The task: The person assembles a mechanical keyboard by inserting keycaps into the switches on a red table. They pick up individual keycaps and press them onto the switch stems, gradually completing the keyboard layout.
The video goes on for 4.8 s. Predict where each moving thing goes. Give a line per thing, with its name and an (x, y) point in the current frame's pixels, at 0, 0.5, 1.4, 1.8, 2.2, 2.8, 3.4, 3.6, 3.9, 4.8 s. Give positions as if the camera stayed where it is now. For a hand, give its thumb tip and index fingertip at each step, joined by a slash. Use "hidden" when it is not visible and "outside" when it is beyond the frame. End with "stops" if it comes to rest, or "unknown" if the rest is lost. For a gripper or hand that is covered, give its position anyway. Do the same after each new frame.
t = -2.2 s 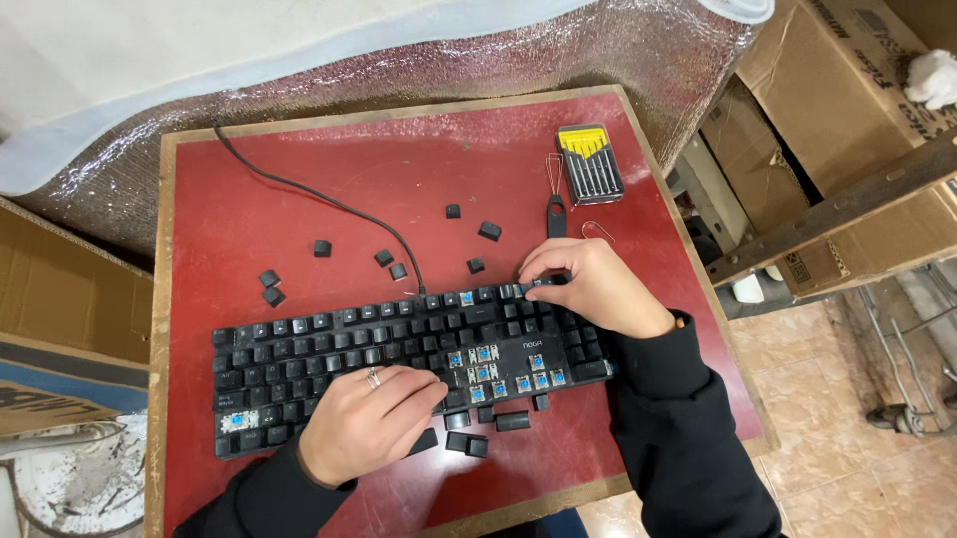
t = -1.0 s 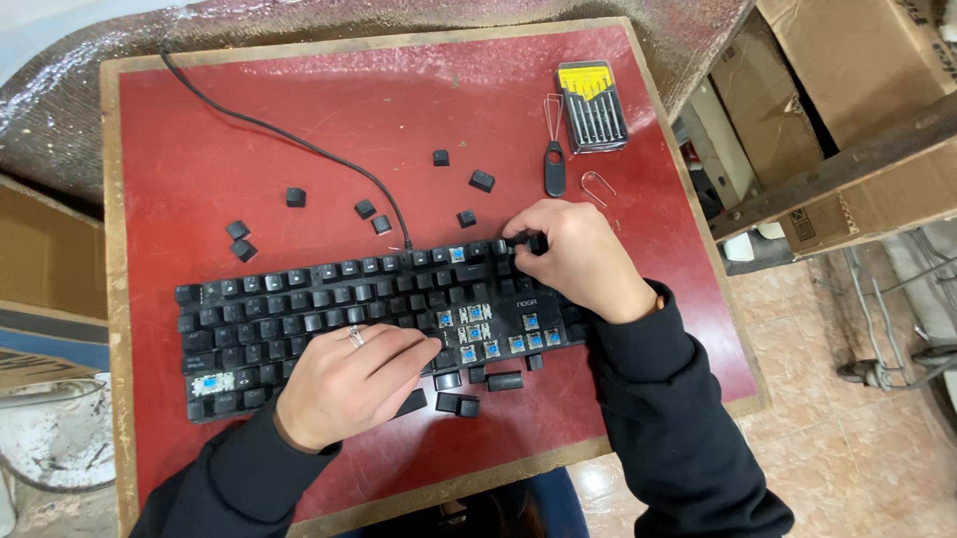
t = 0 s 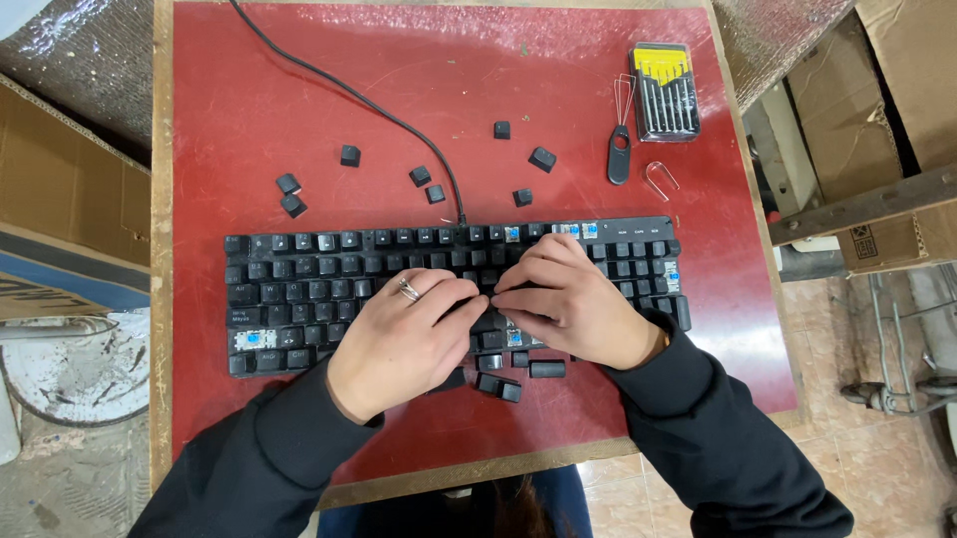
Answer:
small black keycap: (490, 297) (489, 299) (488, 306) (486, 303) (488, 293) (495, 296) (519, 292) (515, 305) (481, 314) (236, 370)
left hand: (470, 317)/(478, 308) (476, 324)/(477, 314) (469, 318)/(474, 311) (461, 314)/(464, 308) (463, 308)/(466, 305) (452, 319)/(468, 313) (463, 334)/(490, 305) (462, 339)/(494, 316) (464, 331)/(471, 317) (252, 362)/(255, 351)
right hand: (500, 304)/(500, 309) (499, 302)/(501, 310) (497, 302)/(493, 301) (496, 303)/(489, 297) (499, 304)/(491, 286) (501, 305)/(493, 283) (530, 296)/(502, 272) (522, 308)/(497, 281) (489, 327)/(484, 301) (500, 320)/(494, 307)

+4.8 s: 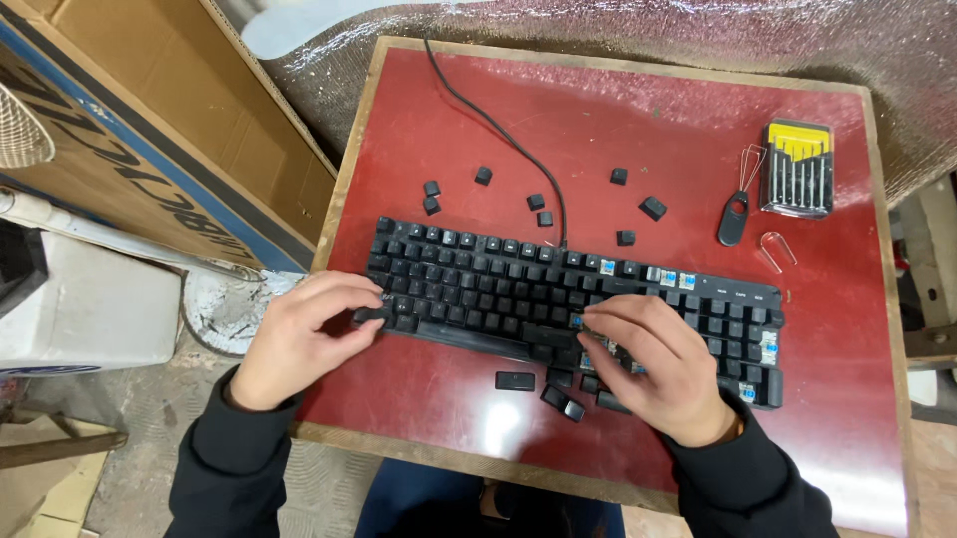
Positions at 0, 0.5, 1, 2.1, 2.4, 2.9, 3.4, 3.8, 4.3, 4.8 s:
small black keycap: (366, 315) (359, 303) hidden (480, 351) (482, 357) (489, 350) stops
long black keycap: (550, 338) (550, 338) (550, 338) (550, 338) (550, 338) (550, 338) (550, 338) (544, 310) (510, 271) (503, 264)
left hand: (378, 314)/(383, 305) (358, 306)/(369, 296) (363, 306)/(368, 301) (480, 364)/(470, 365) (492, 373)/(473, 365) (525, 332)/(526, 326) (537, 325)/(534, 318) (532, 315)/(534, 308) (500, 271)/(490, 269) (494, 262)/(490, 264)
right hand: (583, 332)/(581, 316) (622, 298)/(614, 300) (611, 303)/(603, 304) (595, 368)/(613, 368) (567, 341)/(568, 317) (572, 330)/(567, 315) (604, 323)/(598, 315) (605, 383)/(597, 378) (548, 404)/(562, 388) (567, 378)/(579, 372)

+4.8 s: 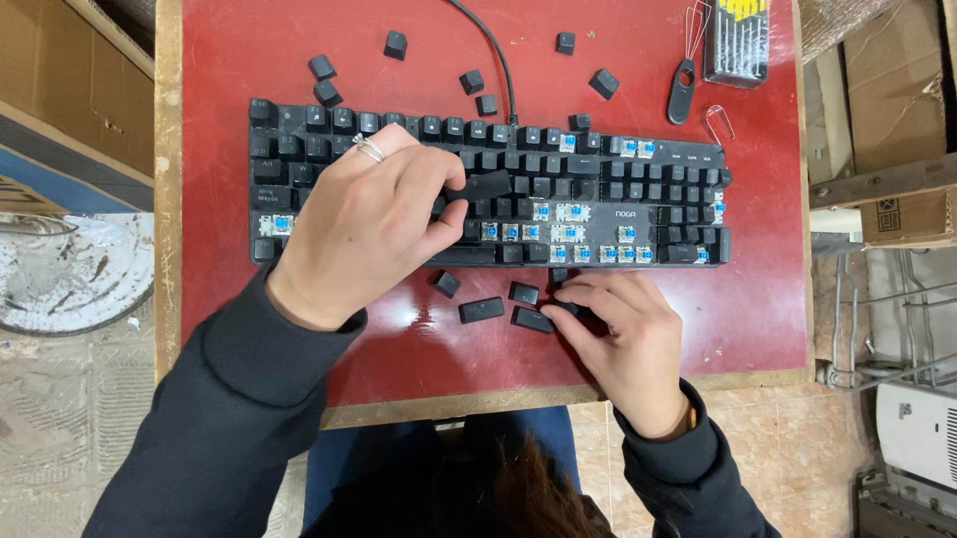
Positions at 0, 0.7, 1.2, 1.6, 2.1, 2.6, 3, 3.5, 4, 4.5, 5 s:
long black keycap: (481, 185) (486, 197) (541, 276) (546, 335) (534, 328) stops
wide black keycap: (532, 320) (528, 319) (600, 256) (612, 222) (593, 227) (557, 268) hidden hidden hidden hidden hidden
medium black keycap: (523, 293) (523, 293) (523, 293) (523, 293) (523, 293) (523, 293) (523, 293) (527, 292) (599, 258) (600, 219) (582, 215)
left hand: (449, 181)/(448, 185) (452, 187)/(447, 202) (511, 275)/(503, 278) (527, 324)/(520, 328) (524, 302)/(516, 302) (534, 284)/(550, 272) (523, 255)/(540, 252) (520, 251)/(534, 248) (531, 275)/(533, 274) (529, 291)/(518, 298) (527, 291)/(514, 299)
right hand: (546, 306)/(559, 297) (531, 333)/(538, 319) (608, 272)/(612, 262) (632, 230)/(627, 211) (605, 240)/(608, 213) (554, 285)/(563, 269) (576, 302)/(566, 298) (534, 303)/(529, 293) (620, 273)/(614, 261) (611, 233)/(610, 217) (601, 223)/(593, 216)

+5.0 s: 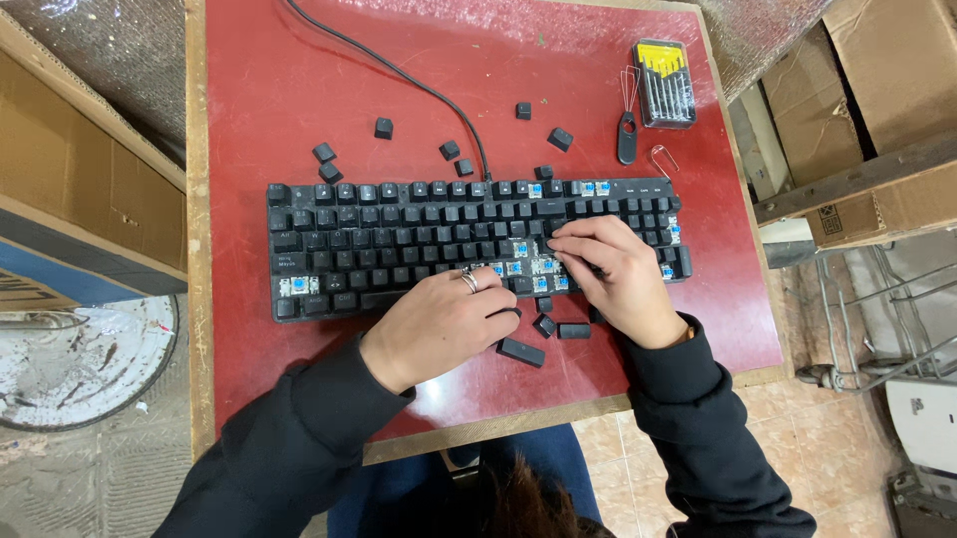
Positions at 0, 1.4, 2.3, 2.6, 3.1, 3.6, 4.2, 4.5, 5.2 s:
square black keycap: (559, 138) (559, 138) (573, 222) (571, 285) (560, 285) (566, 280) (566, 280) (566, 280) hidden
small black keycap: (544, 324) (544, 324) (544, 324) (544, 324) (544, 324) (544, 324) (544, 324) (544, 324) (545, 283)
left hand: (506, 316)/(496, 325) (499, 287)/(500, 287) (493, 269)/(497, 269) (492, 269)/(493, 269) (490, 268)/(492, 267) (487, 267)/(486, 266) (493, 267)/(499, 259) (492, 270)/(499, 261) (494, 274)/(499, 269)
right hand: (561, 250)/(553, 244) (554, 203)/(549, 204) (581, 229)/(573, 209) (578, 294)/(570, 278) (569, 291)/(563, 284) (569, 294)/(563, 273) (567, 324)/(565, 319) (549, 336)/(549, 317) (549, 292)/(551, 275)

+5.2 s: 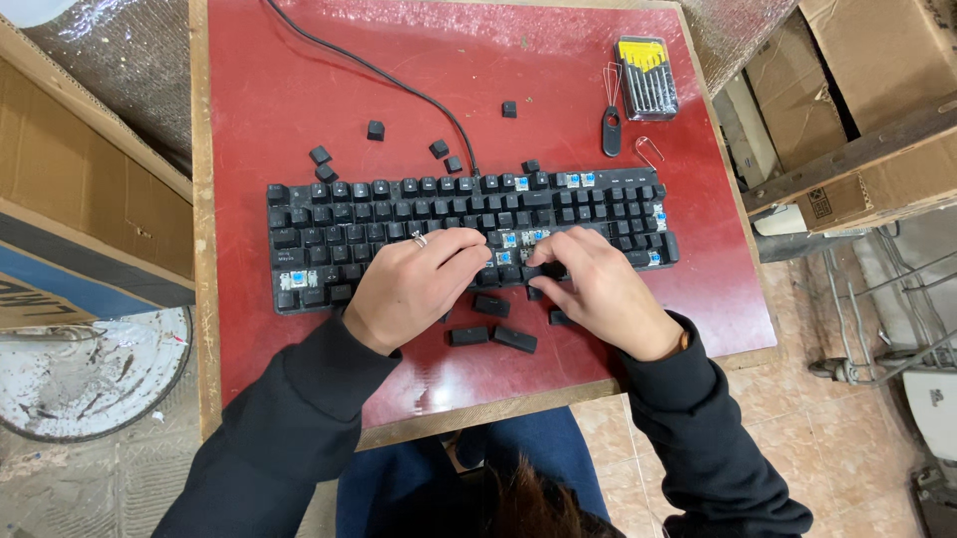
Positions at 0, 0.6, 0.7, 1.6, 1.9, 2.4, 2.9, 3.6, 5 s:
small black keycap: (532, 272) (533, 268) (534, 268) (525, 271) (523, 269) (526, 268) (532, 270) (564, 252) (533, 267)
right hand: (535, 279)/(535, 262) (533, 277)/(546, 270) (535, 276)/(548, 267) (533, 278)/(536, 269) (532, 273)/(521, 267) (533, 272)/(524, 268) (541, 278)/(531, 262) (568, 263)/(554, 244) (537, 273)/(533, 264)

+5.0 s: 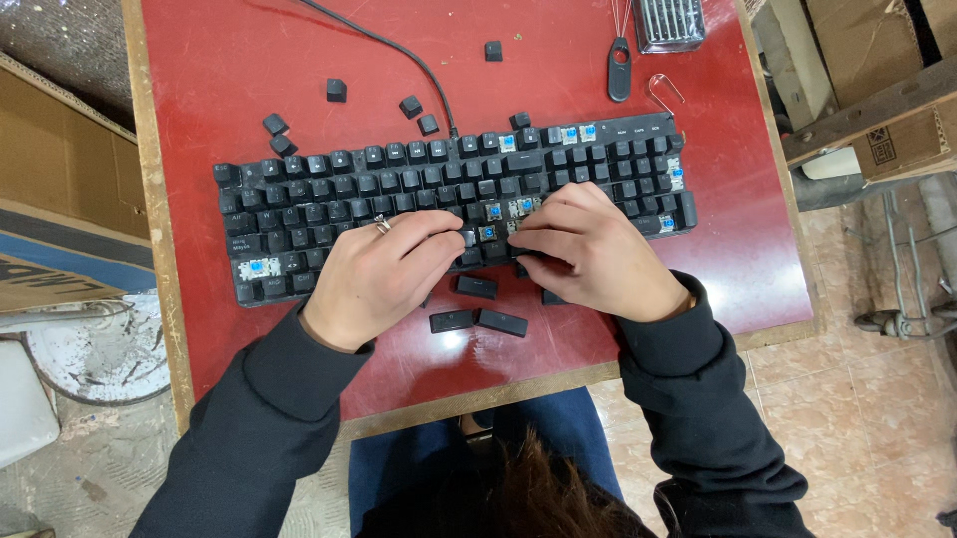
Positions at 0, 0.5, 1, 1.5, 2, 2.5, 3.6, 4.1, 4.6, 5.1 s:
small black keycap: (514, 248) (514, 250) (521, 250) (527, 251) (551, 244) (552, 241) (553, 242) (557, 245) (554, 246) (576, 238)
left hand: (452, 239)/(453, 242) (456, 242)/(457, 246) (469, 257)/(479, 259) (483, 257)/(516, 249) (451, 239)/(485, 230) (503, 258)/(538, 251) (498, 260)/(535, 246) (492, 260)/(534, 248) (482, 257)/(534, 250) (492, 260)/(531, 254)
right hand: (521, 254)/(515, 244) (524, 250)/(518, 247) (526, 253)/(523, 247) (531, 256)/(529, 248) (561, 250)/(554, 235) (557, 250)/(558, 231) (553, 253)/(559, 231) (560, 255)/(564, 234) (551, 258)/(556, 232) (576, 252)/(574, 227)

